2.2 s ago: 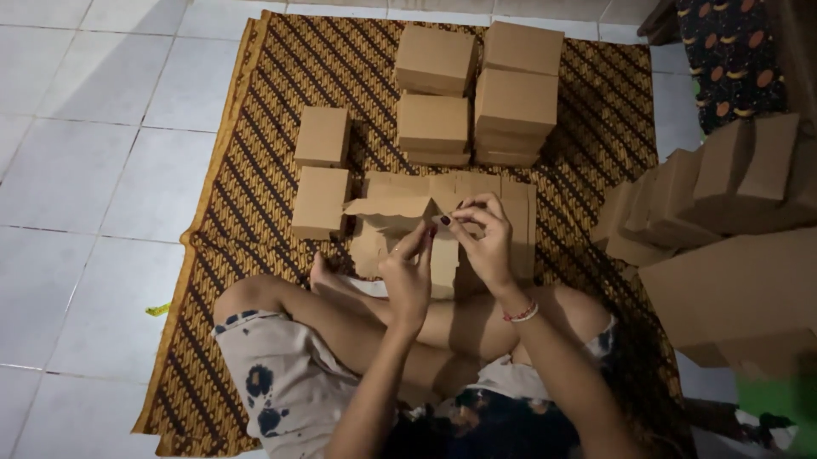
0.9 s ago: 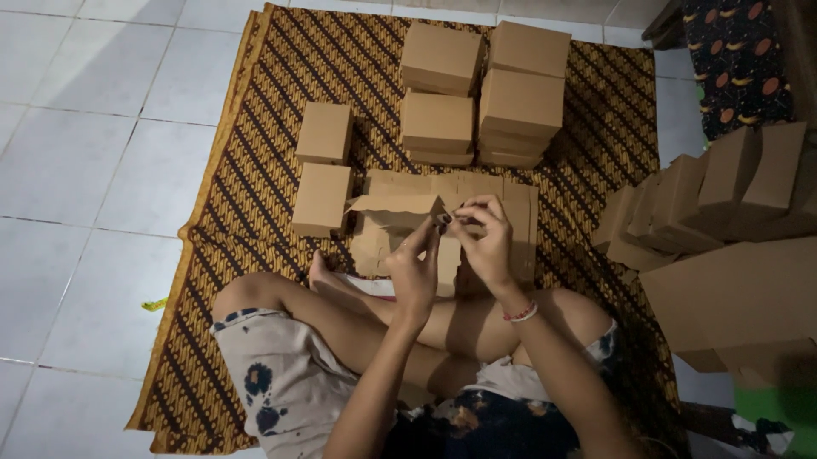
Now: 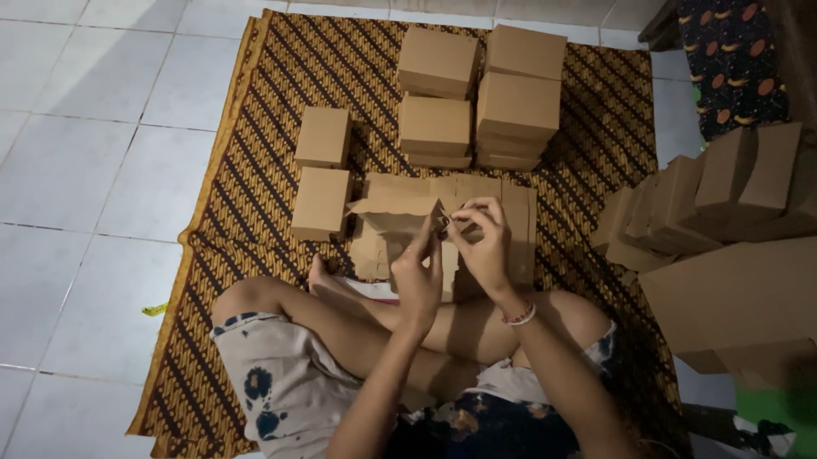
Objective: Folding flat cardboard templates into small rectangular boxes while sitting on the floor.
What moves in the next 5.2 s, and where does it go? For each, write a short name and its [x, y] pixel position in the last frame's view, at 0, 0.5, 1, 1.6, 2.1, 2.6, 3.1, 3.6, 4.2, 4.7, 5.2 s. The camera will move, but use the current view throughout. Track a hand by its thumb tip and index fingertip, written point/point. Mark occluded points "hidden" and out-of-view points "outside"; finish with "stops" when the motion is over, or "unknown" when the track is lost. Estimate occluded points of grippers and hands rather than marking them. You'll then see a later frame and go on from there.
brown cardboard box: [414, 232] [412, 231] [415, 234] [426, 238] [414, 239] [413, 250] [410, 251] [415, 251] [415, 238] [409, 250] [410, 250]
left hand: [435, 242]/[429, 213] [444, 245]/[430, 214] [443, 245]/[441, 219] [368, 224]/[366, 226] [434, 249]/[427, 260] [440, 275]/[429, 261] [449, 275]/[440, 258] [449, 271]/[447, 259] [445, 250]/[443, 248] [440, 242]/[443, 236] [439, 238]/[441, 233]
right hand: [448, 219]/[453, 217] [446, 225]/[446, 221] [453, 221]/[458, 224] [475, 210]/[477, 215] [465, 217]/[462, 197] [418, 256]/[427, 252] [434, 254]/[437, 251] [445, 239]/[448, 238] [449, 229]/[451, 230] stops

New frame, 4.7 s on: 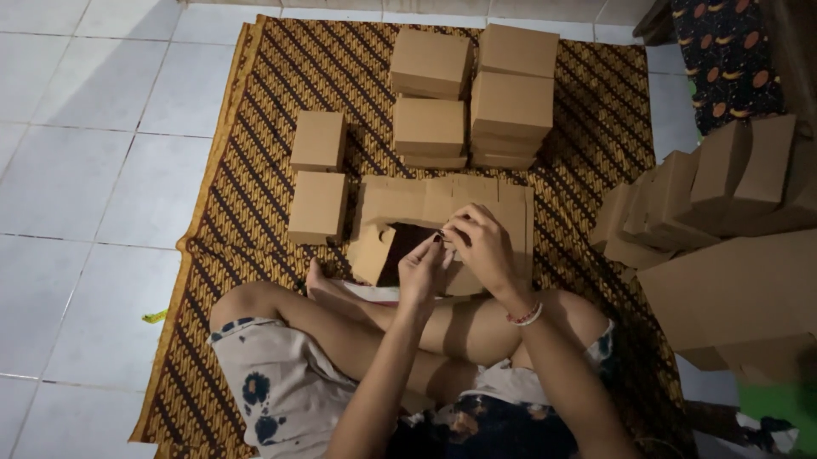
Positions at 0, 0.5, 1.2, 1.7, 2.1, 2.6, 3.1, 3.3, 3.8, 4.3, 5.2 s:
brown cardboard box: [408, 250] [409, 250] [408, 247] [416, 231] [412, 231] [417, 262] [412, 263] [411, 268] [424, 265] [411, 263] [419, 276]
left hand: [439, 241]/[442, 235] [438, 237]/[440, 232] [439, 242]/[434, 229] [435, 230]/[441, 221] [441, 247]/[459, 229] [449, 278]/[463, 248] [442, 284]/[453, 245] [445, 287]/[459, 249] [408, 259]/[429, 247] [394, 245]/[383, 242] [431, 276]/[420, 264]
right hand: [445, 230]/[449, 231] [443, 231]/[448, 231] [444, 226]/[446, 226] [454, 227]/[455, 224] [466, 255]/[468, 232] [464, 266]/[475, 249] [469, 250]/[470, 239] [479, 245]/[477, 239] [495, 247]/[495, 251] [528, 255]/[534, 284] [470, 268]/[470, 248]

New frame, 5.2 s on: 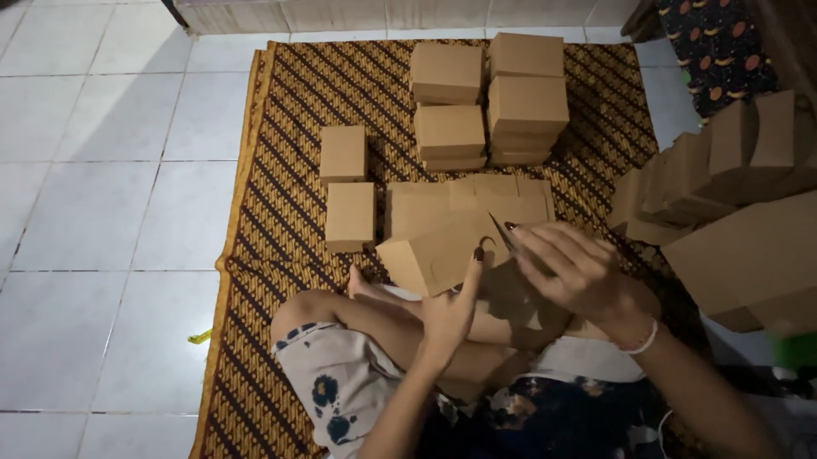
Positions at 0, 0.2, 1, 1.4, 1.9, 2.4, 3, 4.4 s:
brown cardboard box: [470, 261] [473, 260] [468, 273] [476, 277] [471, 273] [469, 272] [469, 271] [454, 247]
left hand: [484, 259]/[466, 252] [469, 254]/[457, 246] [487, 272]/[480, 271] [497, 276]/[473, 254] [480, 276]/[470, 257] [473, 261]/[471, 299] [473, 270]/[469, 263] [438, 251]/[445, 242]
right hand: [518, 249]/[518, 230] [536, 239]/[520, 234] [503, 254]/[500, 251] [507, 241]/[505, 243] [502, 240]/[498, 241] [506, 240]/[499, 238] [502, 243]/[497, 242] [513, 310]/[510, 269]

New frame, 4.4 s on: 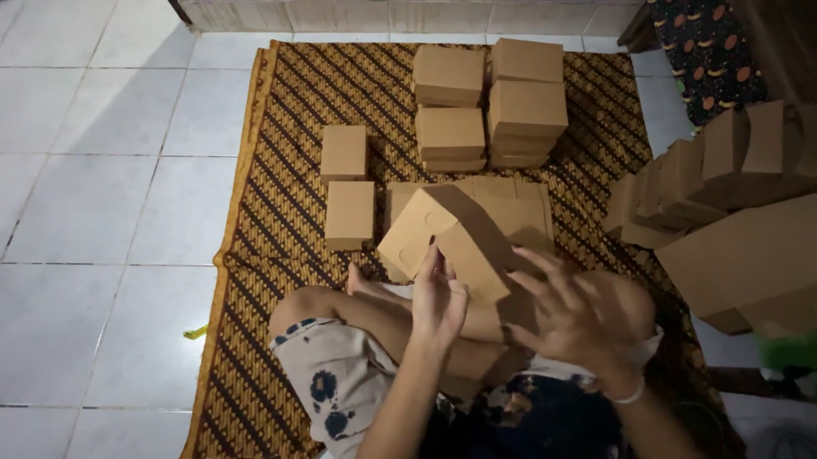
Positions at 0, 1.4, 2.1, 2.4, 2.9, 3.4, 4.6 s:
brown cardboard box: [453, 245] [486, 285] [487, 262] [487, 254] [487, 258] [467, 266] [463, 252]
left hand: [438, 248]/[444, 239] [400, 298]/[385, 249] [407, 287]/[425, 282] [409, 288]/[426, 282] [451, 286]/[424, 276] [435, 254]/[425, 251] [424, 285]/[440, 281]
right hand: [511, 307]/[509, 266] [583, 209]/[552, 191] [573, 237]/[604, 166] [571, 240]/[600, 190] [581, 248]/[581, 199] [535, 273]/[513, 249] [492, 320]/[503, 269]

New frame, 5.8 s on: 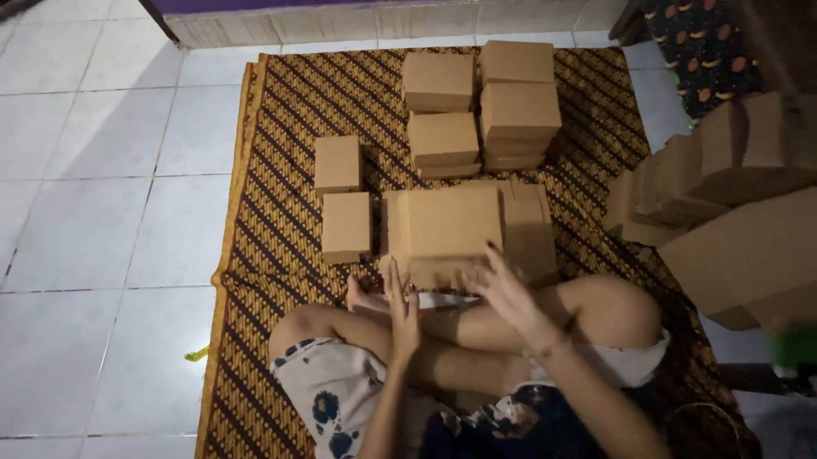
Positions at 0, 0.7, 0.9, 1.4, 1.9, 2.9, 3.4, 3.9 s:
brown cardboard box: [452, 232] [434, 122] [438, 119] [447, 124] stops
flat brown cardboard template: [517, 232] [517, 232] [517, 232] [517, 232] [451, 242] [468, 266] [496, 261] hidden
left hand: [419, 285]/[396, 258] [442, 281]/[436, 268] [441, 280]/[436, 267] [443, 286]/[441, 272] [439, 284]/[434, 272] [431, 280]/[427, 271] [435, 276]/[431, 267] [480, 267]/[447, 230]
right hand: [488, 251]/[481, 241] [463, 130]/[471, 154] [472, 126]/[479, 152] [483, 142]/[484, 154] [517, 231]/[551, 233] [534, 220]/[541, 219] [521, 206]/[529, 185] [485, 226]/[479, 209]

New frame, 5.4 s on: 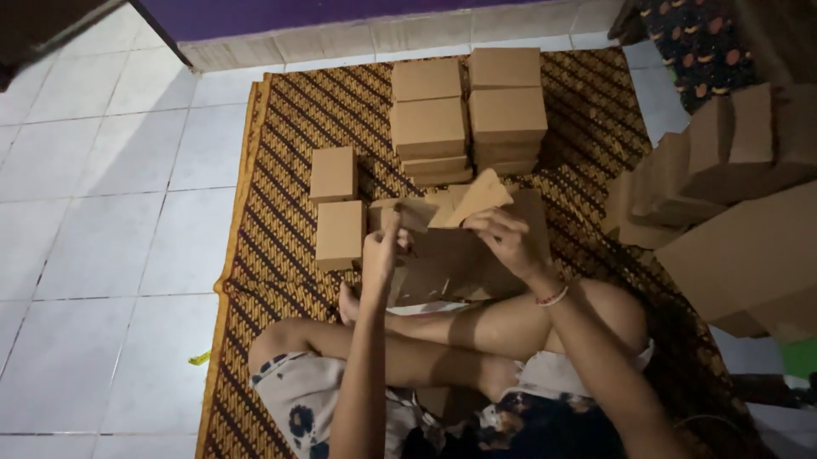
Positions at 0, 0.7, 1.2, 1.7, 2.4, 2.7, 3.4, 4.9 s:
flat brown cardboard template: [447, 242] [439, 232] [446, 230] [451, 223] [444, 219] [444, 219] [440, 219] [452, 233]
left hand: [400, 217]/[409, 244] [411, 227]/[415, 238] [429, 227]/[428, 246] [435, 230]/[428, 227] [459, 237]/[456, 218] [459, 237]/[456, 219] [459, 233]/[457, 217] [470, 264]/[462, 250]
right hand: [472, 228]/[461, 226] [463, 236]/[460, 231] [481, 219]/[476, 216] [485, 211]/[489, 207] [471, 216]/[475, 213] [471, 217]/[473, 214] [468, 220]/[470, 221] [495, 216]/[493, 194]

